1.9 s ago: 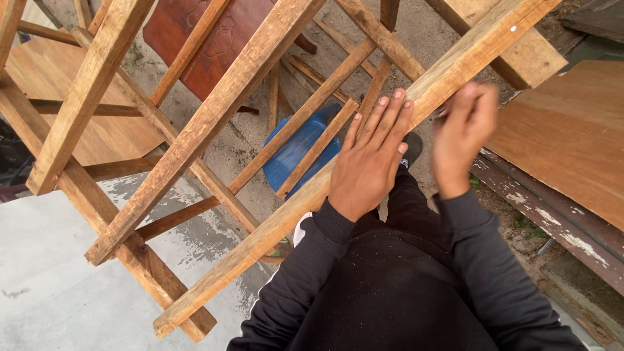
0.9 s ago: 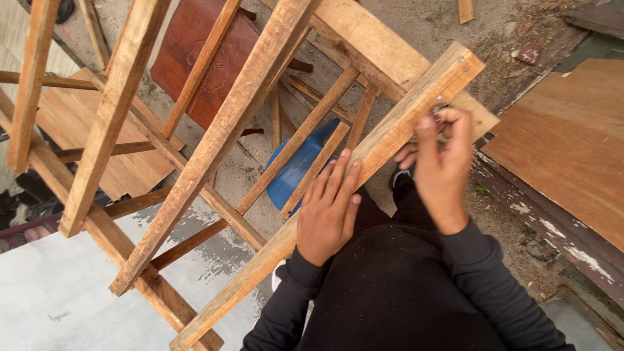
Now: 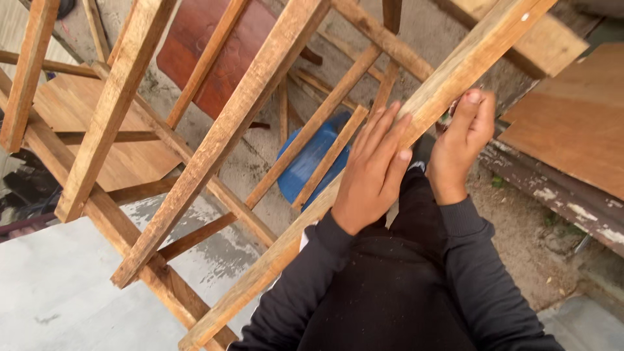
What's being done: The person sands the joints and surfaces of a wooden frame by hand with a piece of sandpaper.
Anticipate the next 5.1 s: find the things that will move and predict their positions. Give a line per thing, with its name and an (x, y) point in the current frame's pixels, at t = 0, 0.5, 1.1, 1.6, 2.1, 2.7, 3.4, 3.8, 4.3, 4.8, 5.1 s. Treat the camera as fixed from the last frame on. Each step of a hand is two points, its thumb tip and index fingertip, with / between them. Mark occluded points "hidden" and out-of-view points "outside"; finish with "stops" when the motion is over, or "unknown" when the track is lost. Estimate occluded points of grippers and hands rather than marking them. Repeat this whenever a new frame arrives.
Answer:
small folded piece of reddish-brown sandpaper: (448, 116) (421, 141) (405, 154) (407, 152) (360, 197) (343, 213) (356, 204) (348, 208) (321, 236) (309, 251) (304, 255)
left hand: (408, 148)/(410, 110) (372, 175)/(370, 138) (362, 173)/(363, 141) (351, 169)/(350, 144) (323, 200)/(322, 179) (308, 215)/(303, 191) (291, 212)/(298, 220) (273, 242)/(264, 219) (284, 243)/(282, 220) stops
right hand: (474, 90)/(454, 109) (445, 117)/(430, 130) (423, 137)/(414, 146) (417, 139)/(412, 149) (366, 187)/(367, 190) (355, 197)/(358, 201) (362, 189)/(367, 196) (352, 198)/(359, 203) (326, 225)/(329, 227) (315, 239)/(318, 243) (308, 242)/(309, 246)

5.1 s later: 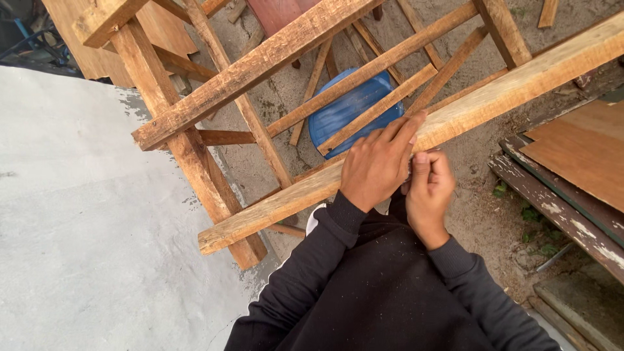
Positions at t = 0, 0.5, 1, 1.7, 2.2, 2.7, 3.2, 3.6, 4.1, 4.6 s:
small folded piece of reddish-brown sandpaper: (410, 168) (418, 165) (425, 158) (406, 163) (398, 171) (388, 174) (372, 176) (362, 183) (330, 206) (307, 212)
left hand: (411, 141)/(420, 110) (381, 147)/(389, 121) (369, 138)/(367, 132) (346, 166)/(349, 151) (348, 162)/(346, 154) (331, 149)/(333, 147) (310, 170)/(313, 161) (298, 181)/(301, 172) (235, 208)/(239, 199) (224, 208)/(229, 199)
right hand: (427, 151)/(420, 160) (442, 142)/(434, 152) (443, 141)/(429, 153) (408, 156)/(405, 166) (407, 164)/(403, 168) (398, 167)/(395, 172) (377, 175)/(375, 185) (370, 181)/(367, 190) (340, 207)/(337, 215) (317, 213)/(317, 222)

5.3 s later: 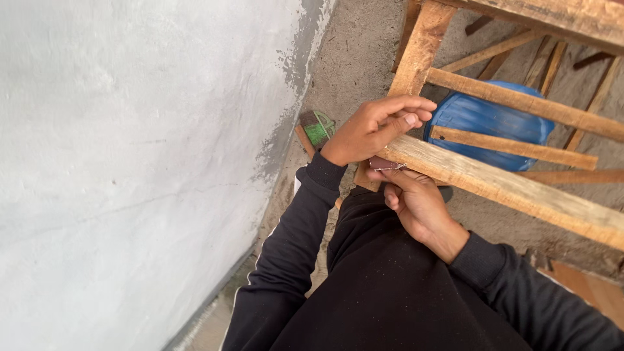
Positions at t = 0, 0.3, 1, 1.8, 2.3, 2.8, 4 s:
small folded piece of reddish-brown sandpaper: (384, 164) (424, 175) (447, 198) (576, 241) (558, 227) (559, 228) outside
left hand: (415, 121)/(432, 106) (434, 139)/(439, 133) (461, 162)/(486, 156) (600, 214)/(585, 200) (603, 222)/(602, 199) (592, 219)/(593, 197) outside
right hand: (388, 168)/(379, 167) (433, 183)/(424, 184) (450, 204)/(437, 201) (581, 242)/(564, 242) (560, 238)/(547, 236) (556, 231)/(547, 231) outside

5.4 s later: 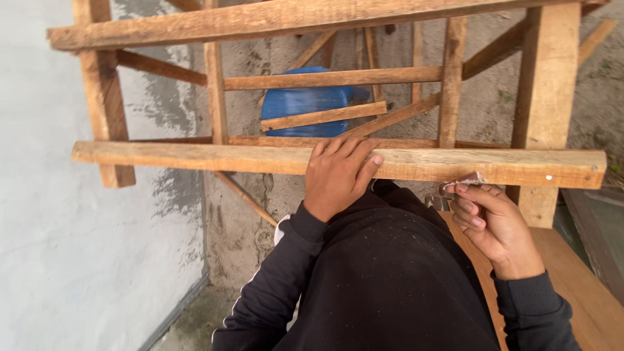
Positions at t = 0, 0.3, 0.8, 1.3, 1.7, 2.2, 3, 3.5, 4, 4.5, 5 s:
small folded piece of reddish-brown sandpaper: (464, 181) (428, 187) (409, 183) (456, 188) (471, 177) (512, 177) (567, 178) (563, 175) (567, 81) (549, 79) (578, 45)
left hand: (380, 156)/(376, 141) (375, 147)/(367, 146) (371, 147)/(363, 150) (372, 152)/(370, 151) (477, 159)/(466, 139) (472, 145)/(459, 143) (473, 147)/(457, 147) (475, 133)/(452, 126) (538, 136)/(520, 127) (533, 131)/(517, 125) (581, 123)/(550, 104)
right hand: (463, 188)/(454, 191) (441, 188)/(433, 190) (412, 182)/(403, 181) (461, 189)/(454, 195) (482, 187)/(477, 189) (525, 187)/(507, 193) (568, 182)/(570, 203) (563, 161)/(587, 164) (567, 71)/(582, 72) (545, 65)/(567, 67) (568, 42)/(592, 33)

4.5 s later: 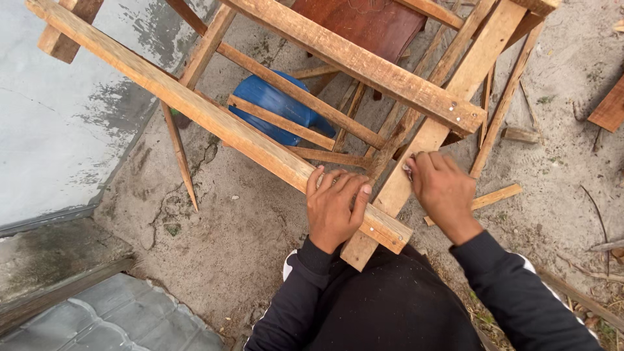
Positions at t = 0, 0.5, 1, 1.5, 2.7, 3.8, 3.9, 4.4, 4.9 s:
small folded piece of reddish-brown sandpaper: (409, 169) (425, 151) (462, 117) (420, 95) (463, 88) (425, 69) (431, 80) (412, 112) (418, 103)
left hand: (367, 184)/(366, 179) (392, 192)/(387, 174) (447, 162)/(409, 145) (437, 153)/(406, 134) (427, 104)/(408, 103) (435, 109)/(416, 105) (417, 126)/(405, 122) (389, 146)/(386, 148) (386, 144)/(381, 147)
right hand: (410, 157)/(423, 167) (420, 145)/(434, 148) (460, 112)/(474, 113) (414, 90)/(423, 85) (460, 82)/(458, 82) (414, 73)/(418, 66) (422, 85)/(423, 80) (449, 117)/(428, 113) (436, 92)/(420, 98)

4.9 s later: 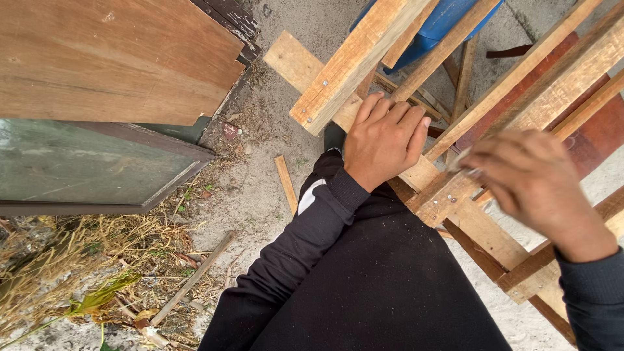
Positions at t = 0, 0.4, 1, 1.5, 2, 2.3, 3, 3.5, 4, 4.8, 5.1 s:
small folded piece of reddish-brown sandpaper: (459, 164) (437, 189) (501, 123) (557, 78) (583, 50) (597, 34) (598, 16) (538, 81) (542, 107) (506, 183) (541, 137)
left hand: (425, 119)/(418, 114) (425, 112)/(418, 107) (430, 117)/(423, 111) (477, 161)/(462, 124) (471, 164)/(478, 131) (473, 157)/(479, 128) (477, 155)/(482, 130) (486, 154)/(491, 130) (476, 160)/(483, 148) (512, 173)/(542, 141) (508, 169)/(540, 139)
right hand: (469, 184)/(466, 166) (441, 193)/(431, 183) (504, 130)/(506, 129) (557, 92)/(552, 89) (538, 100)/(533, 102) (601, 49)/(595, 44) (595, 42)/(585, 44) (560, 69)/(557, 83) (526, 132)/(529, 114) (510, 183)/(495, 192) (569, 120)/(541, 131)

